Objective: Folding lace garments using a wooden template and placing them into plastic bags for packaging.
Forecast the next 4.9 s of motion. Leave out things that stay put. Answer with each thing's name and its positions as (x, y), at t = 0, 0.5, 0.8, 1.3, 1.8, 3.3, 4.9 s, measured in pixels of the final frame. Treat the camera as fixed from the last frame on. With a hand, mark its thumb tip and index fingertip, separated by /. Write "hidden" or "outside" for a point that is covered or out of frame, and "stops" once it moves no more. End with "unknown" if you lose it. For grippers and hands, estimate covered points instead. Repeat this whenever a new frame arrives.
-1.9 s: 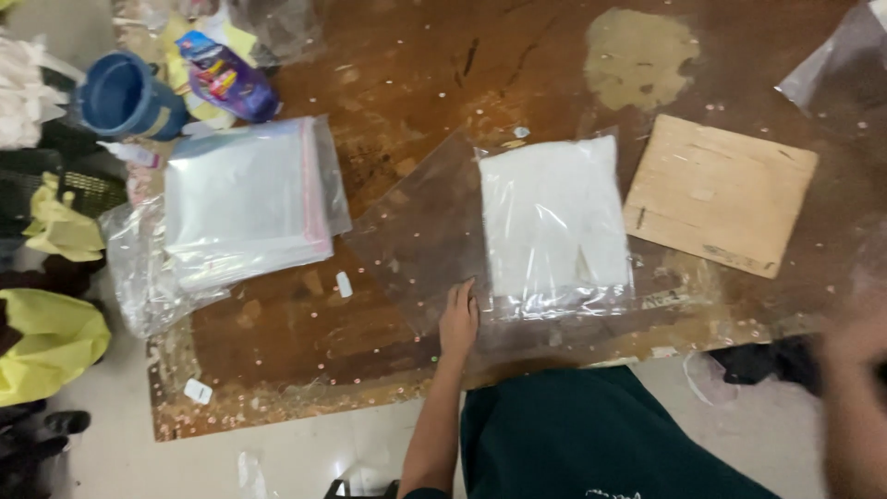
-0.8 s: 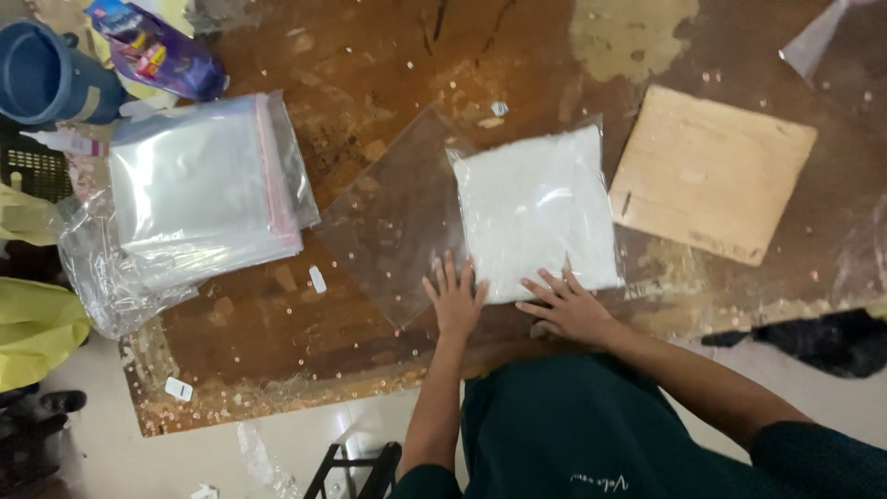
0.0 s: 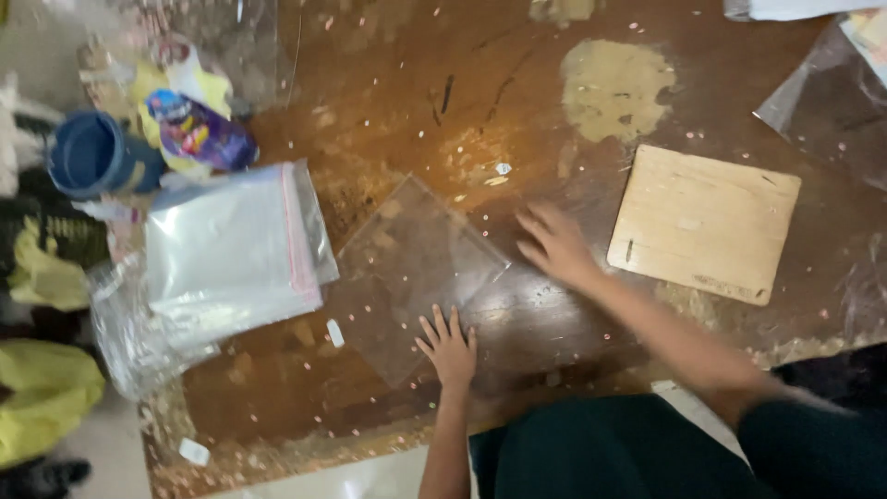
white lace garment: hidden outside outside outside outside outside (356, 206)
left hand: (472, 332)/(453, 308) (590, 492)/(624, 483) outside outside outside outside outside
right hand: (518, 244)/(515, 216) (594, 488)/(613, 474) outside outside outside outside unknown

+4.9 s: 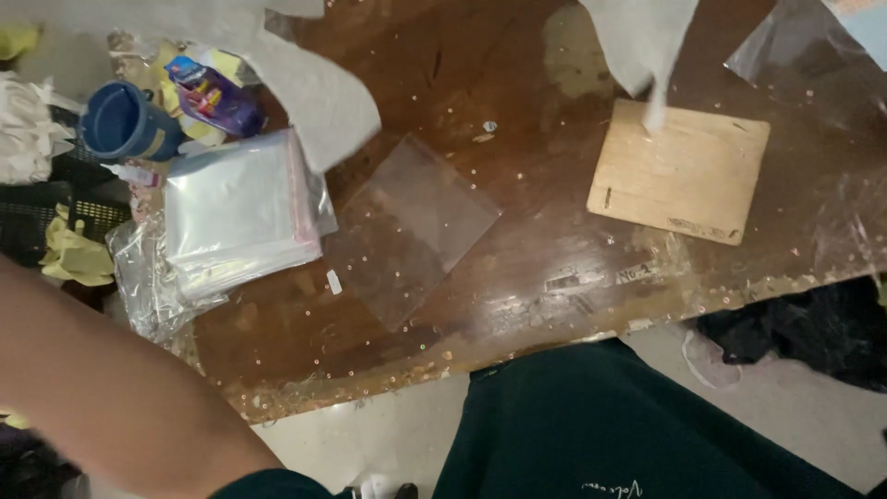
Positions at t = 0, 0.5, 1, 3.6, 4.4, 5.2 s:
white lace garment: (312, 90) (523, 173) (530, 184) (530, 173) (530, 173) (510, 190)
wooden template board: (679, 171) (679, 171) (679, 171) (776, 105) (476, 105) (481, 94)
left hand: outside/(20, 146) (400, 303)/(398, 310) (409, 333)/(410, 337) (532, 287)/(525, 260) (446, 174)/(435, 163) (430, 293)/(429, 284)

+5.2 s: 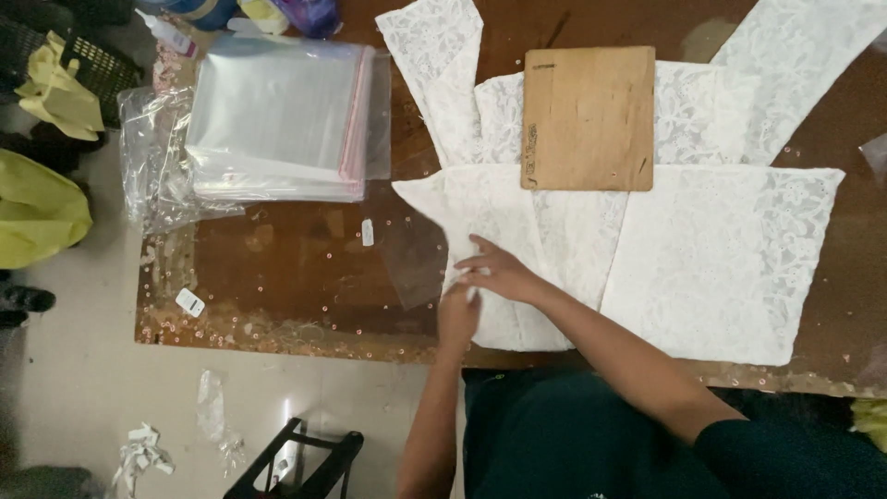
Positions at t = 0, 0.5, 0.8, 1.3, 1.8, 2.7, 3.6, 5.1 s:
white lace garment: (610, 222) (628, 210) (610, 201) (639, 208) (666, 233) (667, 235) (673, 251) (647, 208)
left hand: (479, 295)/(479, 285) (567, 289)/(566, 278) (479, 269)/(479, 260) (524, 302)/(513, 263) (592, 321)/(593, 294) (539, 351)/(556, 324) (586, 361)/(604, 325) (551, 235)/(542, 232)
right hand: (460, 281)/(455, 267) (587, 246)/(614, 228) (444, 183)/(447, 173) (504, 142)/(527, 110) (581, 317)/(592, 309) (600, 294)/(599, 286) (825, 274)/(858, 258) (585, 250)/(581, 224)

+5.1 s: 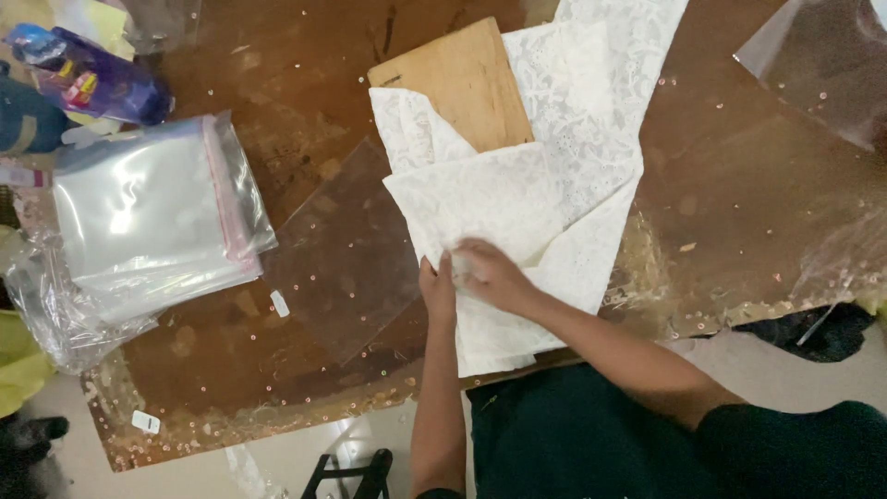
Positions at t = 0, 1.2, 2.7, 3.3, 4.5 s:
white lace garment: (520, 208) (484, 225) (458, 230) (460, 211) (467, 232)
left hand: (444, 258)/(439, 253) (517, 353)/(506, 374) (309, 312)/(313, 315) (522, 189)/(520, 145) (397, 327)/(401, 301)
right hand: (460, 282)/(451, 254) (451, 175)/(452, 176) (467, 337)/(462, 316) (455, 241)/(456, 213) (583, 256)/(583, 227)

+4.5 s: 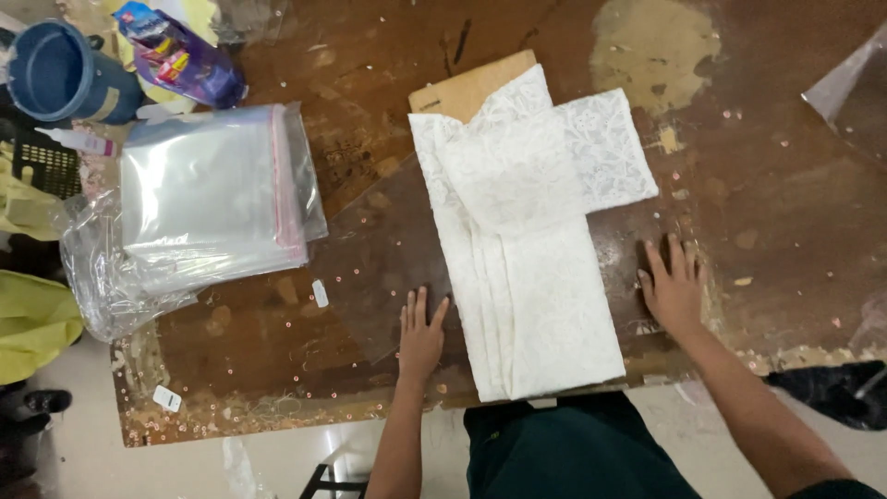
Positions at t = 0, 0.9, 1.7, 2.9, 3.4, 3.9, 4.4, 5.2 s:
white lace garment: (524, 236) (499, 199) (535, 275) (501, 262) (533, 260) (516, 316) (509, 317) (547, 300)
wooden template board: (467, 87) (469, 116) (536, 230) (524, 348) (603, 321) (752, 263) (738, 238) (738, 238)
left hand: (438, 326)/(447, 298) (436, 240)/(423, 238) (461, 311)/(431, 284) (453, 313)/(436, 310) (496, 313)/(479, 309) (472, 366)/(462, 345) (455, 313)/(429, 313) (583, 352)/(571, 299)
right hand: (643, 271)/(647, 241) (559, 201)/(570, 207) (608, 275)/(620, 245) (575, 294)/(577, 291) (588, 334)/(594, 330) (809, 322)/(821, 316) (483, 288)/(473, 275) (542, 280)/(571, 270)

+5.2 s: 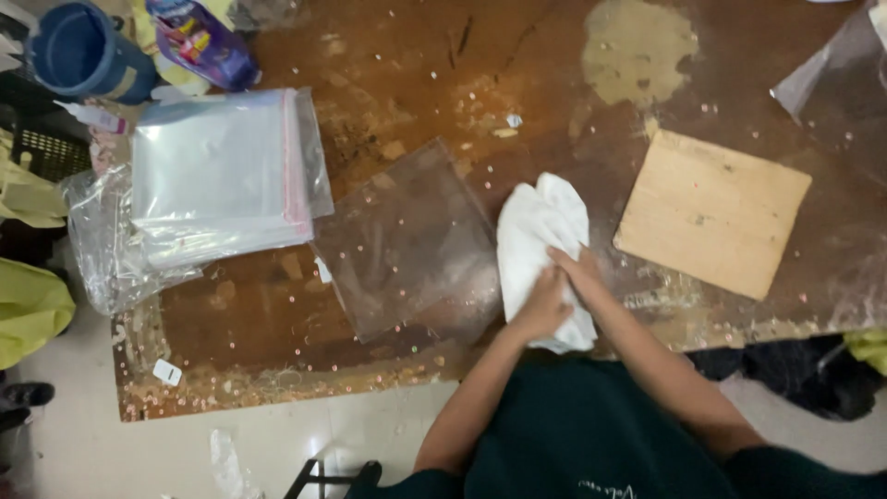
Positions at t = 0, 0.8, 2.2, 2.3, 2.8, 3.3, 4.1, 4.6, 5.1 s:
white lace garment: (545, 261) (606, 251) (561, 278) (560, 273) (555, 273) (549, 259) (551, 266) (539, 251) (532, 239)
clear plastic bag: (405, 238) (396, 184) (496, 226) (509, 221) (542, 244) (549, 264) (544, 254) (528, 243) (521, 235)
left hand: (577, 308)/(567, 261) (461, 172)/(463, 158) (560, 275)/(572, 257) (571, 286)/(583, 269) (488, 244)/(468, 222) (483, 271)/(466, 257) (544, 236)/(533, 212) (560, 326)/(572, 305) (539, 313)/(553, 284)
right hand: (541, 242)/(567, 239) (611, 246)/(619, 234) (557, 274)/(569, 278) (568, 273)/(569, 257) (561, 255)/(562, 247) (542, 258)/(564, 234) (530, 288)/(515, 280) (490, 279)/(483, 251) (485, 242)/(469, 218)

